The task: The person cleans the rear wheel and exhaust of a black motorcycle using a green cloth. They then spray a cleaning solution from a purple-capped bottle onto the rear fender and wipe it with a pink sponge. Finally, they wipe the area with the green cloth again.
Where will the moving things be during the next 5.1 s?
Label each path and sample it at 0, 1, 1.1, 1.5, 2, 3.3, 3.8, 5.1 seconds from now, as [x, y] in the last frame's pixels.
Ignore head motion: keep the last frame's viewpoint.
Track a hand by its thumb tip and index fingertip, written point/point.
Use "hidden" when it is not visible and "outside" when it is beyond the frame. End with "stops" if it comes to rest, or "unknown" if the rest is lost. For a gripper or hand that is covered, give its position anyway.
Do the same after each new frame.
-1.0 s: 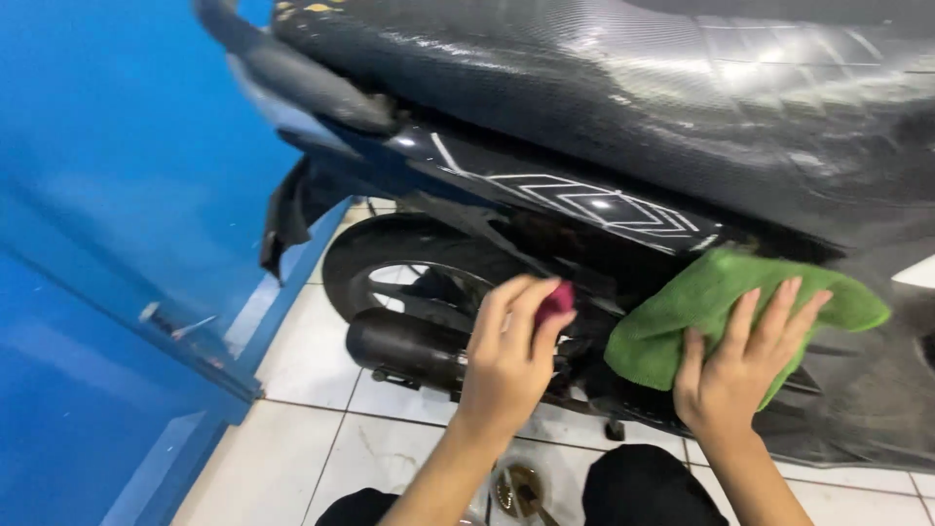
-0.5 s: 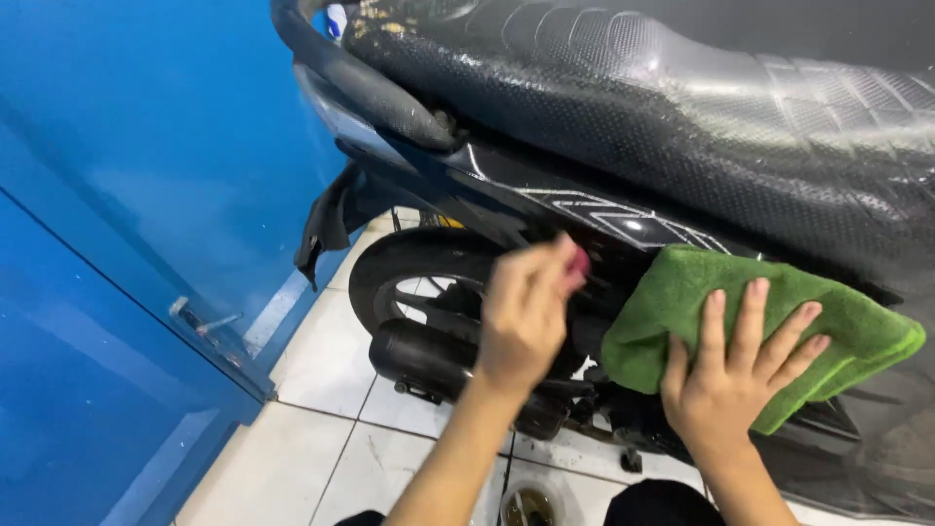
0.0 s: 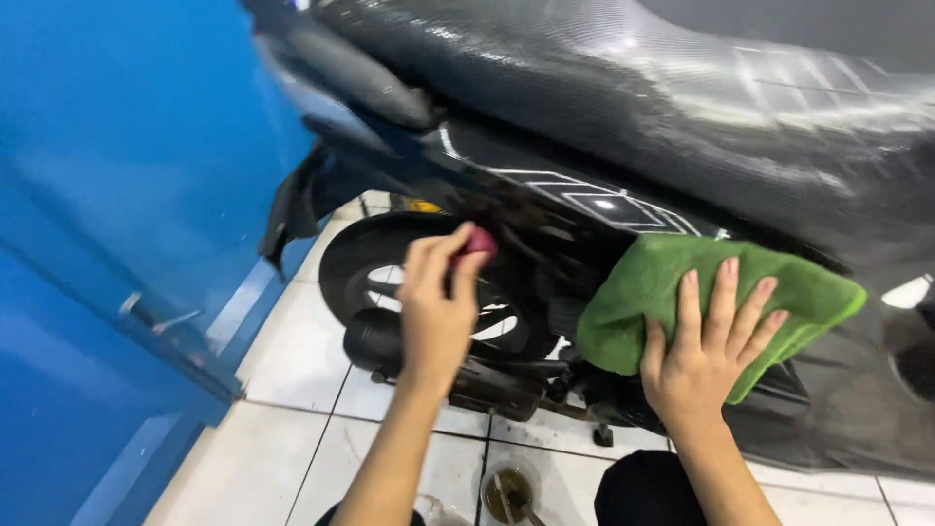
green cloth: [704, 307] [726, 292] [694, 272] [674, 274] [664, 271] [544, 218] [533, 215] [415, 148]
small pink sponge: [476, 244] [590, 470] [571, 465] [532, 436] [551, 448] [541, 426] [545, 426] [514, 392]
left hand: [475, 253]/[470, 227] [595, 458]/[606, 449] [585, 462]/[576, 433] [531, 439]/[532, 405] [553, 450]/[550, 411] [549, 431]/[539, 402] [551, 428]/[544, 401] [508, 413]/[513, 385]
right hand: [655, 311]/[688, 273] [688, 301]/[718, 258] [655, 267]/[682, 223] [636, 273]/[667, 223] [605, 278]/[632, 231] [483, 235]/[456, 180] [479, 237]/[444, 180] [404, 142]/[367, 79]

